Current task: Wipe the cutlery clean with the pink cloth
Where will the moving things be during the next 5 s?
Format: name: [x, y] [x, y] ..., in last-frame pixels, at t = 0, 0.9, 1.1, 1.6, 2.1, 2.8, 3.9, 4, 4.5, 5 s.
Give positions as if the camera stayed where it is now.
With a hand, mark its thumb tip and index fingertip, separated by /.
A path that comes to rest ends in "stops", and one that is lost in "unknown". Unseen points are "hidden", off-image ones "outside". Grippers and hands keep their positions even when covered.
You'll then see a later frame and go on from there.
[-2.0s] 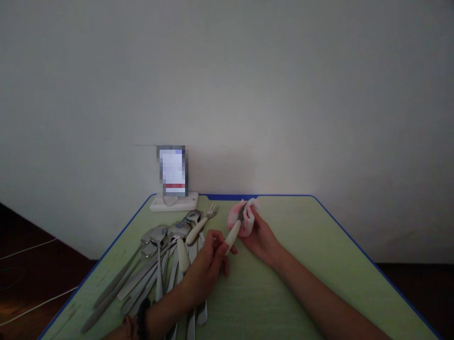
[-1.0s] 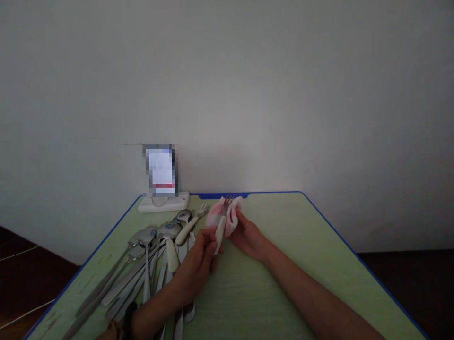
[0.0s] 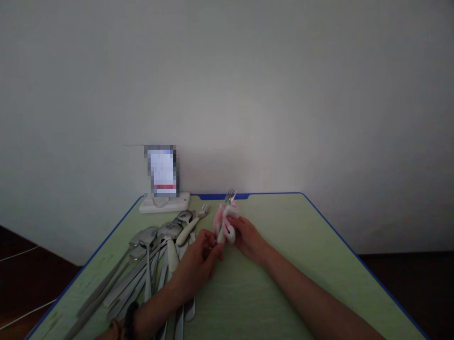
white-handled fork: [225, 220] [238, 250] [237, 254] [238, 256] [240, 258] [240, 261] [240, 256] [239, 257] [243, 251] [239, 253]
pink and white striped cloth: [226, 220] [259, 247] [262, 260] [246, 261] [248, 263] [251, 267] [255, 260] [250, 261] [268, 250] [249, 261]
left hand: [221, 243]/[214, 247] [219, 245]/[216, 271] [219, 250]/[218, 269] [221, 248]/[220, 268] [223, 253]/[226, 271] [225, 255]/[228, 275] [223, 248]/[226, 269] [224, 249]/[228, 268] [222, 247]/[218, 272] [223, 250]/[218, 271]
right hand: [226, 217]/[225, 222] [265, 253]/[266, 250] [264, 263]/[264, 261] [238, 269]/[246, 265] [234, 266]/[243, 265] [237, 268]/[248, 269] [240, 263]/[256, 265] [231, 262]/[248, 265] [256, 259]/[261, 255] [232, 259]/[246, 263]

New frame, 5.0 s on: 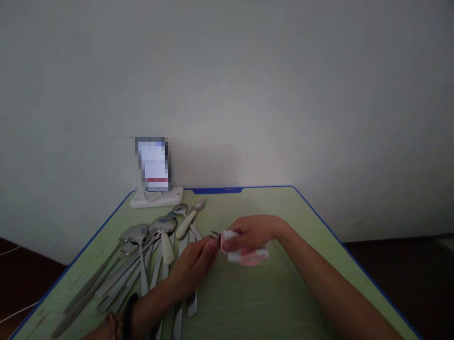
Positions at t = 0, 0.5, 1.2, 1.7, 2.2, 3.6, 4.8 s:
white-handled fork: [233, 241] [231, 228] [232, 238] [236, 240] [227, 207] [220, 217] [290, 201]
pink and white striped cloth: [243, 248] [264, 231] [245, 246] [242, 245] [224, 210] [237, 220] [234, 245]
left hand: [217, 239]/[213, 259] [212, 230]/[207, 251] [217, 235]/[208, 257] [221, 240]/[215, 261] [224, 246]/[224, 242] [218, 236]/[216, 256] [228, 255]/[218, 273]
right hand: [226, 247]/[240, 250] [254, 240]/[255, 235] [233, 251]/[236, 246] [224, 245]/[239, 245] [225, 187]/[219, 206] [234, 201]/[234, 208] [284, 205]/[290, 205]

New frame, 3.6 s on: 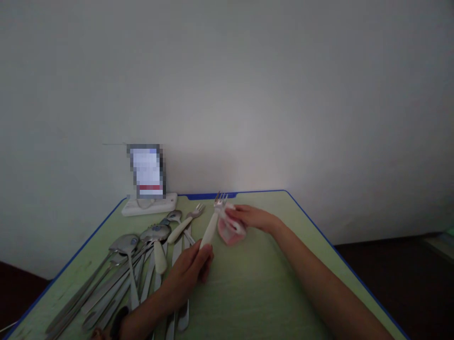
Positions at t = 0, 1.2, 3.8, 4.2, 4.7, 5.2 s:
white-handled fork: [213, 223] [283, 205] [296, 202] stops
pink and white striped cloth: [231, 226] [227, 251] stops
left hand: [211, 243]/[210, 263] [222, 261]/[212, 280] [224, 262]/[212, 280] [223, 263]/[213, 281] [223, 263]/[213, 281] [224, 274]/[218, 287]
right hand: [227, 207]/[227, 213] [277, 209]/[283, 209] [294, 201]/[296, 203] unknown

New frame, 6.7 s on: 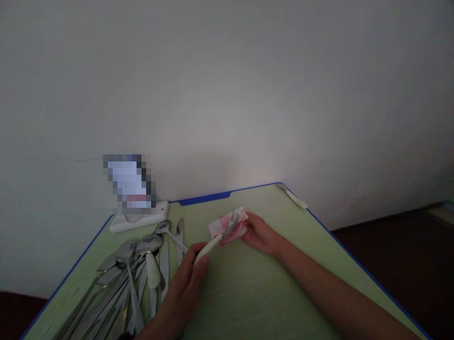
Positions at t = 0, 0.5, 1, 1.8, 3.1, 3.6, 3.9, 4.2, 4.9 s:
pink and white striped cloth: [228, 226] [226, 219] [222, 222] [223, 219] [220, 214] [215, 224] [218, 228] [220, 226] [215, 226]
white-handled fork: [216, 240] [206, 243] [207, 240] [209, 242] [207, 240] [210, 246] [213, 255] [213, 251] [207, 242]
left hand: [205, 255]/[209, 245] [203, 255]/[203, 246] [208, 260]/[210, 246] [207, 260]/[212, 254] [202, 252]/[211, 253] [209, 259]/[216, 260] [214, 269]/[222, 263] [212, 264]/[220, 263] [208, 258]/[214, 259]
right hand: [236, 215]/[233, 217] [229, 211]/[220, 210] [238, 207]/[223, 214] [234, 210]/[222, 213] [237, 206]/[229, 210] [228, 232]/[223, 228] [221, 236]/[220, 233] [226, 234]/[225, 229] [226, 232]/[220, 223]

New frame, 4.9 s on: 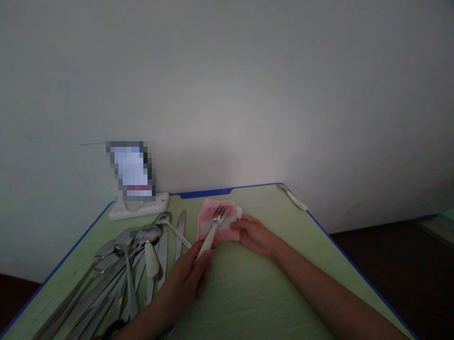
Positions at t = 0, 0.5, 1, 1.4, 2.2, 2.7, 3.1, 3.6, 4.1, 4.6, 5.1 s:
pink and white striped cloth: [219, 220] [219, 216] [222, 213] [226, 208] [224, 209] [229, 214] [226, 216] [226, 215] [225, 216] [229, 209] [227, 214]
white-handled fork: [211, 235] [213, 236] [212, 237] [212, 240] [209, 232] [221, 234] [210, 227] [216, 235] [220, 240] stops
left hand: [211, 250]/[216, 252] [211, 250]/[217, 252] [211, 248]/[216, 249] [212, 250]/[216, 251] [205, 248]/[207, 229] [207, 251]/[217, 242] [198, 246]/[208, 238] [216, 267]/[221, 243] [219, 275]/[226, 245] stops
right hand: [230, 226]/[224, 217] [233, 213]/[224, 211] [235, 213]/[227, 209] [240, 205]/[232, 203] [244, 203]/[232, 206] [241, 203]/[228, 207] [236, 207]/[224, 209] [237, 206]/[225, 207] [234, 206]/[222, 209] [240, 203]/[229, 202] [237, 206]/[227, 207]

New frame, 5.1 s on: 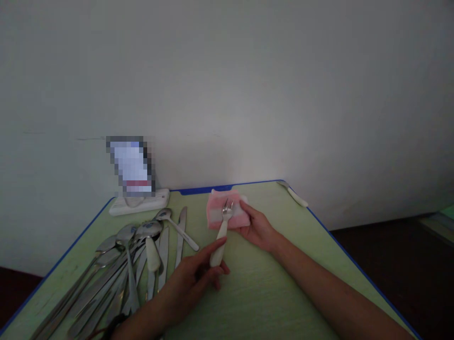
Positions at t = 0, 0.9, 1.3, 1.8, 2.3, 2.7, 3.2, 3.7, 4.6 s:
pink and white striped cloth: [228, 210] [224, 212] [227, 203] [224, 208] [223, 208] [225, 204] [220, 213] [233, 197] [230, 197]
right hand: [238, 202]/[228, 202] [236, 203]/[224, 204] [241, 199]/[229, 198] [237, 203]/[224, 203] [236, 203]/[225, 203] [237, 201]/[227, 200] [233, 209]/[222, 211] [244, 197]/[232, 193] [242, 198]/[230, 196]

